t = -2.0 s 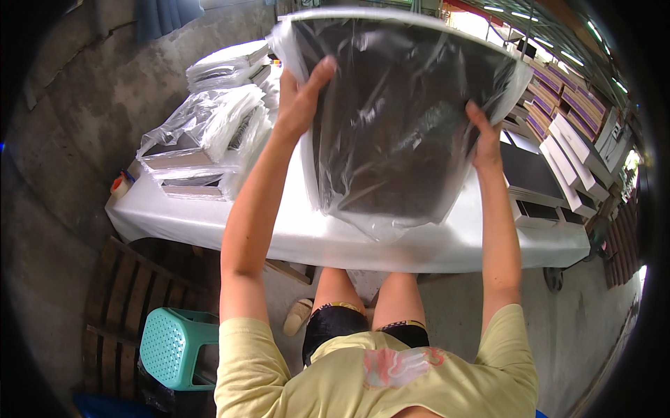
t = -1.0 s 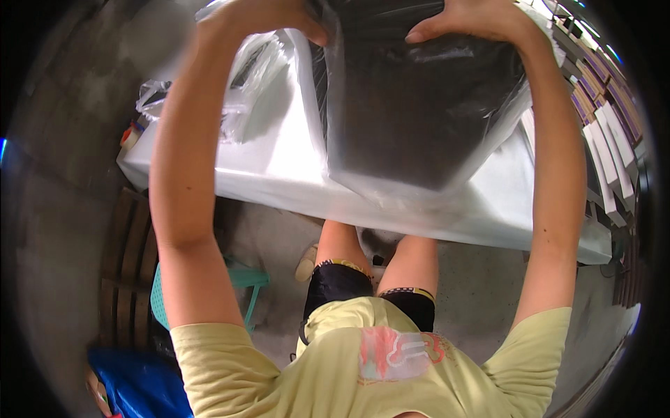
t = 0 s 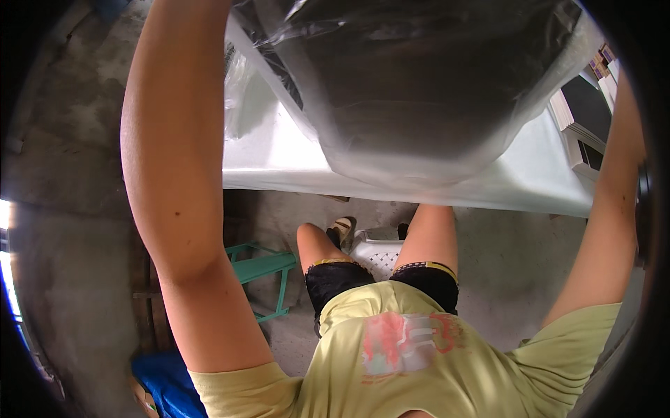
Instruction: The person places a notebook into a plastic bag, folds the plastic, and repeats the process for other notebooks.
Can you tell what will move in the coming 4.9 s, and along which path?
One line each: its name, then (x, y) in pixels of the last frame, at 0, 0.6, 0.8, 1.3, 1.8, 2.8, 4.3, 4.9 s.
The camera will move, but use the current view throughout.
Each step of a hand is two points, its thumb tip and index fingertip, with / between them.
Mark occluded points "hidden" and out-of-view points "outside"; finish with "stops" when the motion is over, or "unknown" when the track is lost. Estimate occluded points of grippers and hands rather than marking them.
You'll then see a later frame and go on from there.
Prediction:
stack of black notebooks in plastic bags: (408, 78) (410, 53) (403, 56) (383, 46) (390, 44) (415, 28) (351, 32) (173, 20)
left hand: outside outside outside (296, 60)/(249, 30) (321, 133)/(304, 124) (344, 101)/(322, 55) (295, 109)/(292, 83) (155, 50)/(167, 55)
right hand: outside outside outside (528, 36)/outside unknown

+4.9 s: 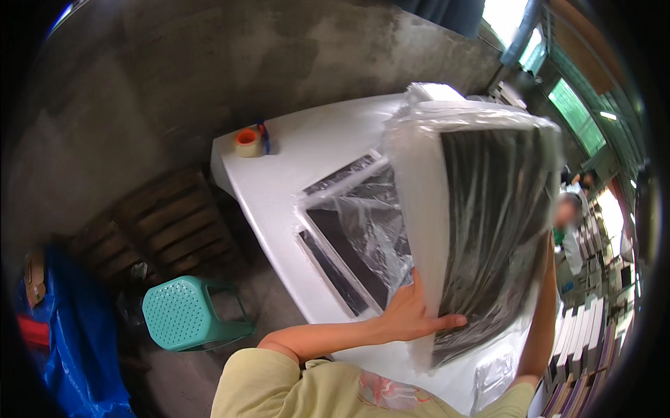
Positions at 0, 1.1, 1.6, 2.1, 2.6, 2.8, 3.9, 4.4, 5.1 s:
stack of black notebooks in plastic bags: (476, 230) (391, 215) (418, 205) stops
bundle of clear plastic bags: hidden hidden (495, 380) (495, 380) (495, 380) (495, 380) (496, 396) (486, 402) (491, 410)
clear plastic wrapper: hidden hidden (495, 380) (495, 380) (495, 380) (495, 380) (496, 396) (486, 402) (489, 413)
left hand: (462, 322)/(445, 280) (395, 256)/(395, 264) (336, 330)/(356, 305) (384, 369)/(397, 357) (376, 416)/(397, 408) outside/(401, 416) (463, 395)/(473, 389) (465, 379)/(467, 378) (459, 399)/(477, 378)
right hand: (543, 225)/(533, 225) (430, 174)/(442, 194) (440, 185)/(448, 175) outside outside outside (504, 404)/(498, 410) outside outside

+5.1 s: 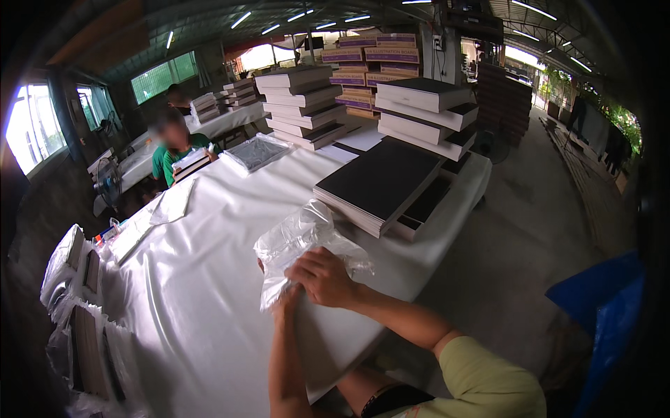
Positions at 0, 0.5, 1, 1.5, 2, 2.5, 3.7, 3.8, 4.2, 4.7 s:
bundle of clear plastic bags: (304, 246) (295, 266) (295, 318) (296, 320) (308, 323) (314, 324) (189, 263) (192, 263) (244, 333) (246, 340)
clear plastic wrapper: (309, 246) (300, 267) (296, 319) (297, 323) (314, 327) (325, 324) (337, 290) (338, 279) (397, 266) (366, 318)
left hand: (305, 286)/(273, 269) (256, 301)/(252, 287) (246, 353)/(228, 348) (237, 351)/(234, 347) (280, 343)/(251, 337) (273, 343)/(250, 334) (112, 279)/(120, 264) (118, 300)/(124, 285) (205, 369)/(184, 371) (335, 347)/(329, 340)
right hand: (299, 283)/(288, 274) (342, 178)/(334, 182) (308, 302)/(299, 283) (299, 320)/(300, 317) (314, 335)/(314, 334) (345, 285)/(353, 265) (322, 309)/(318, 304) (335, 299)/(331, 291) (395, 279)/(399, 265) (393, 317)/(380, 302)

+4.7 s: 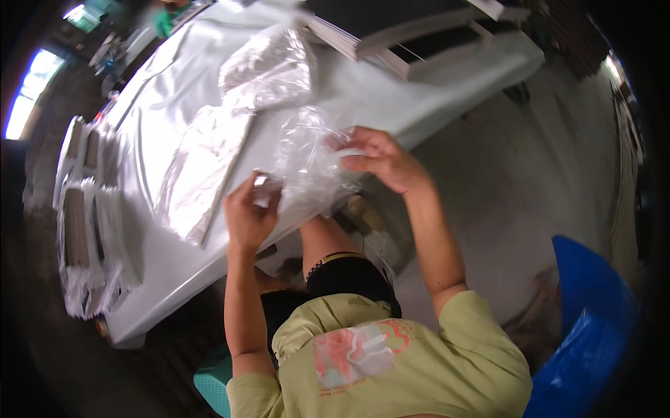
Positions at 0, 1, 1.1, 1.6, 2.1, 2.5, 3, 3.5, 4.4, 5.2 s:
clear plastic wrapper: (309, 157) (208, 335) (217, 367) outside outside (263, 417) outside stops
left hand: (273, 187)/(266, 177) (230, 343)/(201, 340) (223, 372)/(215, 372) outside outside (254, 406)/(263, 407) outside (273, 343)/(276, 341) (293, 293)/(287, 290) (294, 294)/(289, 291)
right hand: (345, 165)/(334, 140) (216, 334)/(203, 328) (231, 364)/(209, 355) (226, 387)/(217, 393) (239, 380)/(235, 390) (238, 382)/(235, 389) (241, 385)/(234, 394) (270, 306)/(269, 306) (346, 208)/(349, 206) (354, 209)/(358, 201)

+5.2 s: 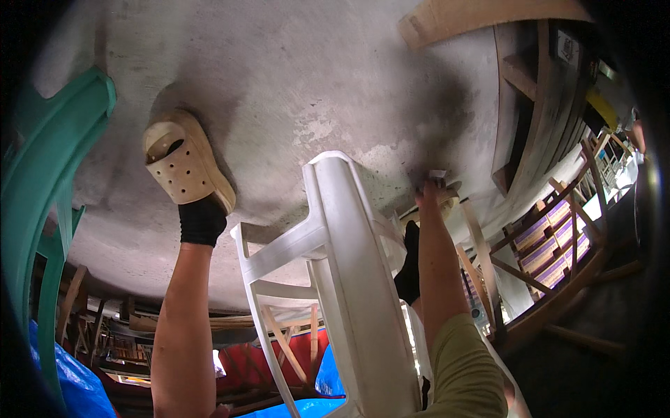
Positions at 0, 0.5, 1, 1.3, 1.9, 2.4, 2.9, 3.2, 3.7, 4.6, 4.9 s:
small white paper scrap: (438, 175) (437, 178) (411, 178) (346, 223) hidden hidden hidden hidden hidden hidden hidden
left hand: (271, 186)/(262, 140) (276, 185)/(267, 141) (307, 389)/(291, 349) outside/(299, 395) unknown
right hand: (430, 177)/(437, 175) (426, 178)/(443, 168) (404, 165)/(407, 155) (342, 157)/(337, 150) unknown

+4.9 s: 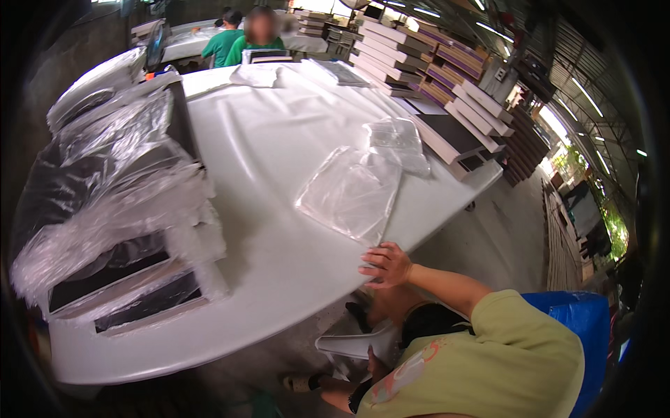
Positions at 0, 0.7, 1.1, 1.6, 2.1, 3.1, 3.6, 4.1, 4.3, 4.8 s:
bundle of clear plastic bags: (351, 193) (351, 193) (351, 193) (365, 189) (395, 182) (435, 191) stops
single clear plastic bag: hidden hidden hidden hidden hidden (417, 210) (414, 228) (414, 232) (419, 239) (410, 241)
single clear plastic bag: hidden hidden hidden hidden hidden hidden (343, 203) (384, 197) (427, 204) (406, 231)
left hand: (380, 346)/(382, 348) (341, 325)/(325, 332) (335, 224)/(324, 217) (341, 208)/(305, 191) (367, 207)/(367, 197) (432, 238)/(434, 220) (333, 213)/(311, 202) (378, 189)/(374, 179) (441, 231)/(442, 220) (347, 211)/(312, 199)
right hand: (369, 281)/(360, 270) (406, 266)/(400, 259) (427, 202)/(425, 199) (427, 202)/(424, 201) (385, 190)/(374, 162) (435, 216)/(434, 212) (435, 217)/(430, 217) (436, 225)/(432, 219) (441, 223)/(447, 211) (440, 226)/(437, 225)

